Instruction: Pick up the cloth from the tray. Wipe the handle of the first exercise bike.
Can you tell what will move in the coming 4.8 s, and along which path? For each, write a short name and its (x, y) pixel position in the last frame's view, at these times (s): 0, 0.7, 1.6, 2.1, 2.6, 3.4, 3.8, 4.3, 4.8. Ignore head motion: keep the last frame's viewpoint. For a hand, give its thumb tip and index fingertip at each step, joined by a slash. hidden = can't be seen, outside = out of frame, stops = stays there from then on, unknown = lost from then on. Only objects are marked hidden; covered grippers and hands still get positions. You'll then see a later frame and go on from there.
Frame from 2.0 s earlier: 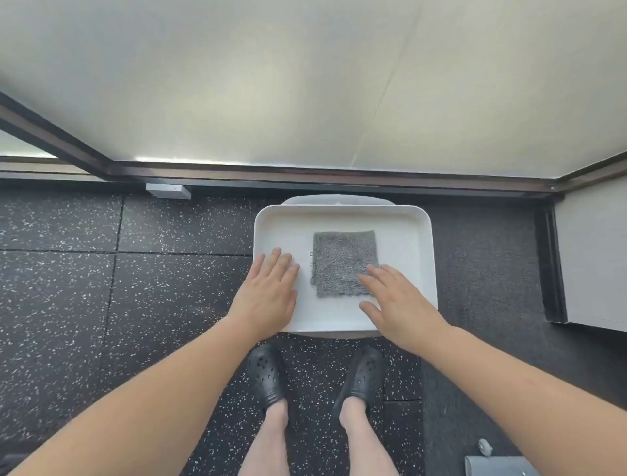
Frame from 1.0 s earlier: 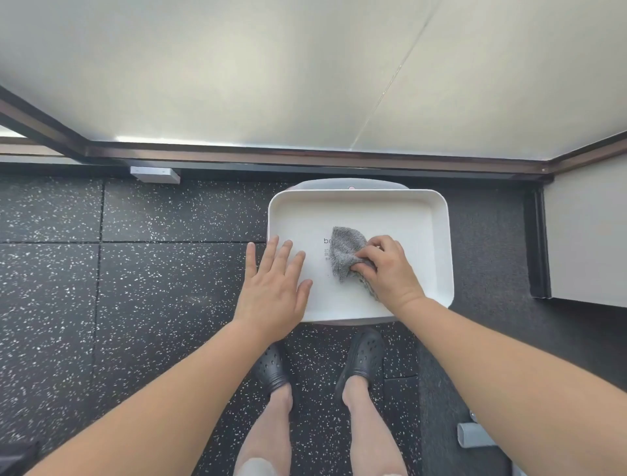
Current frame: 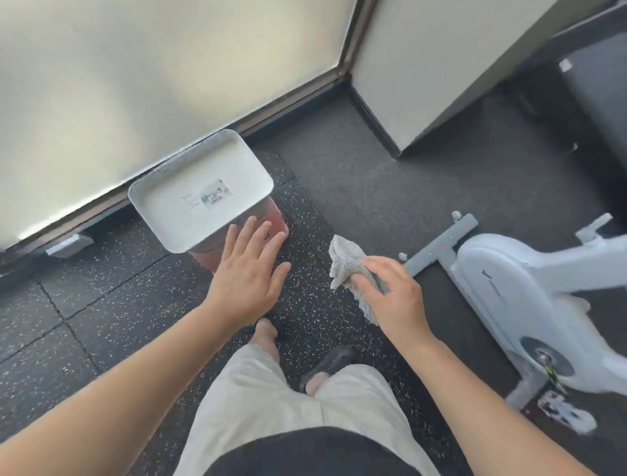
gray cleaning cloth: (353, 272) outside outside outside outside outside outside outside outside
left hand: (288, 261)/(281, 232) outside outside outside outside outside outside outside outside
right hand: (355, 278)/(355, 266) outside outside outside outside outside outside outside outside

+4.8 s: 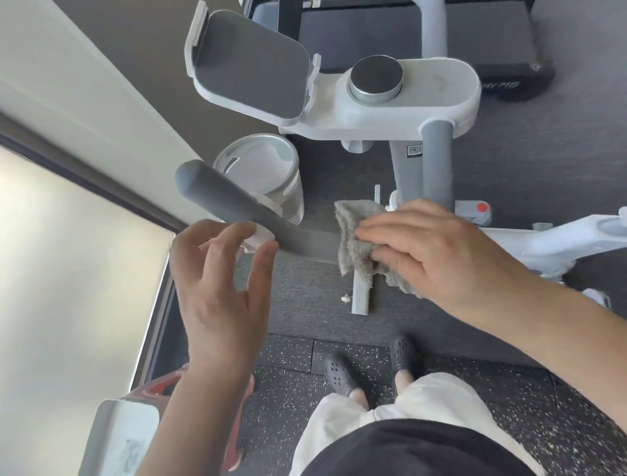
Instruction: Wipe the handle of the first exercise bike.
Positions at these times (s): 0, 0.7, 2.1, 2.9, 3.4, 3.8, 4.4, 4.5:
gray cleaning cloth: (367, 243) (303, 233) (387, 244) (340, 253) (362, 256) (445, 207) (446, 222) (447, 239)
left hand: (260, 242)/(242, 229) (264, 239)/(246, 225) (297, 265)/(272, 248) (278, 252)/(274, 250) (299, 245)/(278, 248) (309, 244)/(285, 248) (395, 249)/(383, 255) (391, 251)/(383, 256)
right hand: (373, 256)/(360, 231) (301, 261)/(294, 236) (364, 241)/(344, 236) (333, 261)/(314, 245) (360, 277)/(335, 263) (438, 213)/(410, 195) (443, 231)/(420, 218) (446, 249)/(418, 236)

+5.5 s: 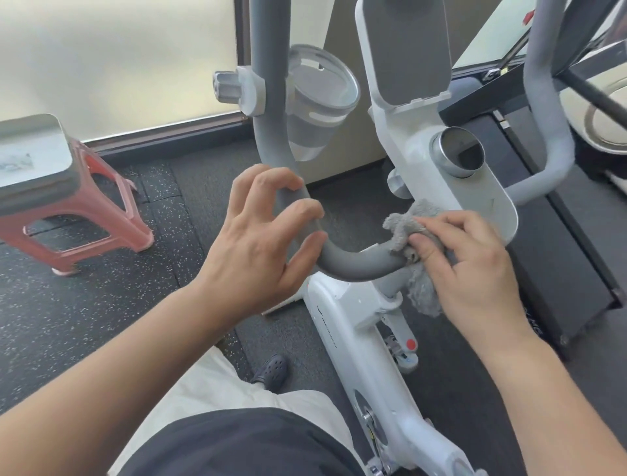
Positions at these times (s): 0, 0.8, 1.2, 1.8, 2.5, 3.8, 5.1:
gray cleaning cloth: (417, 250) (385, 260) (392, 261) (386, 278) (428, 250) (274, 217) (290, 191)
left hand: (315, 227)/(307, 213) (317, 226)/(307, 213) (296, 202)/(291, 184) (282, 167)/(283, 137) (282, 169)/(279, 130) (238, 125)/(240, 110) (225, 103)/(235, 92)
right hand: (415, 236)/(412, 218) (382, 256)/(383, 234) (393, 262)/(408, 248) (407, 260)/(413, 262) (463, 247)/(460, 245) (294, 215)/(293, 222) (279, 196)/(306, 182)

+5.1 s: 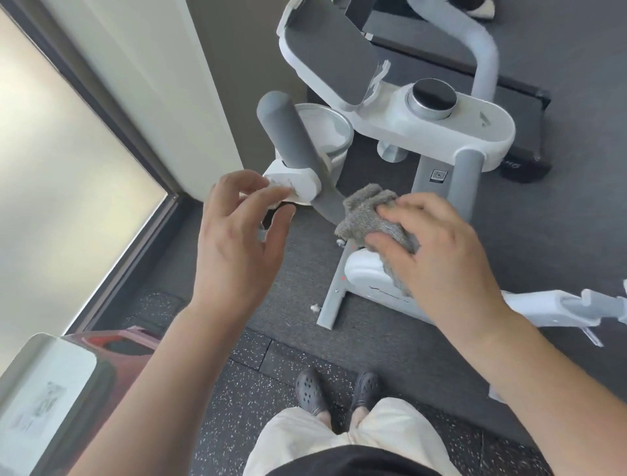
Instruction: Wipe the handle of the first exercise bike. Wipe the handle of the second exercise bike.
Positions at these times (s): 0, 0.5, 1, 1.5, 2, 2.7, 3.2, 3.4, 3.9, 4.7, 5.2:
gray cleaning cloth: (375, 226) (374, 212) (341, 211) (386, 325) (491, 467) outside outside outside outside outside outside
left hand: (282, 206)/(279, 191) (275, 198)/(275, 190) (285, 207)/(278, 194) (322, 311)/(317, 295) (415, 436)/(407, 409) outside outside outside outside outside outside
right hand: (372, 236)/(380, 210) (364, 203)/(371, 186) (336, 216)/(342, 192) (385, 335)/(380, 309) (491, 471)/(489, 452) outside outside outside outside outside outside

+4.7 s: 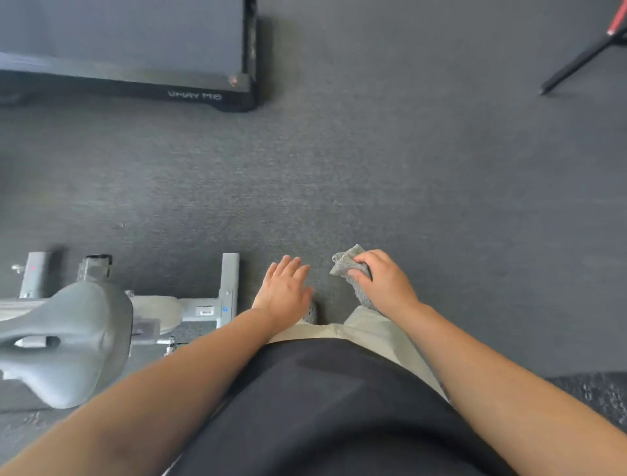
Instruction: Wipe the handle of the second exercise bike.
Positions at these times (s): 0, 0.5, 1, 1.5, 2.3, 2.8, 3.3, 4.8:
gray cleaning cloth: (353, 270) (288, 136) (184, 66) (13, 44) outside outside outside outside
left hand: (308, 284)/(304, 261) (260, 172)/(247, 163) (173, 111)/(156, 117) (24, 98)/(11, 114) outside outside outside outside
right hand: (352, 271)/(356, 263) (289, 137)/(289, 132) (182, 64)/(181, 64) (15, 43)/(13, 42) outside outside outside outside

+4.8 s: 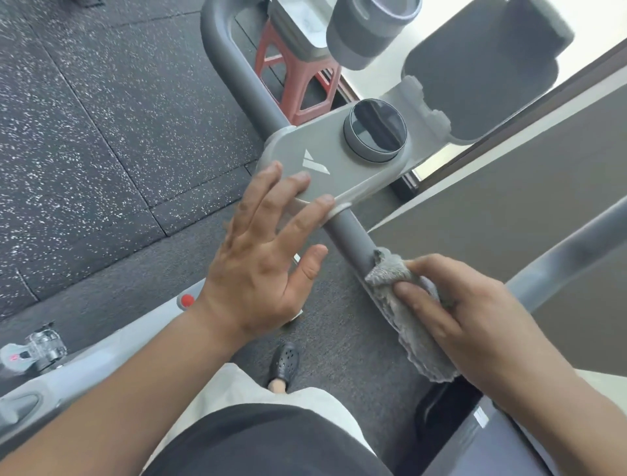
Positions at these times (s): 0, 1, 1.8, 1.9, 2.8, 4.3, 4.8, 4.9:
gray cleaning cloth: (407, 309) (395, 308) (459, 331) (444, 330) (495, 319) outside (561, 266) (597, 241)
left hand: (318, 236)/(319, 194) (318, 242)/(319, 196) (357, 288)/(351, 243) (377, 306)/(370, 265) (403, 305)/(397, 285) (404, 305)/(394, 284) (414, 311)/(407, 283) (422, 311)/(415, 283)
right hand: (397, 286)/(395, 278) (383, 314)/(381, 283) (449, 348)/(451, 317) (434, 349)/(436, 316) (489, 320)/(480, 296) outside (560, 265)/(553, 246) (601, 240)/(596, 217)

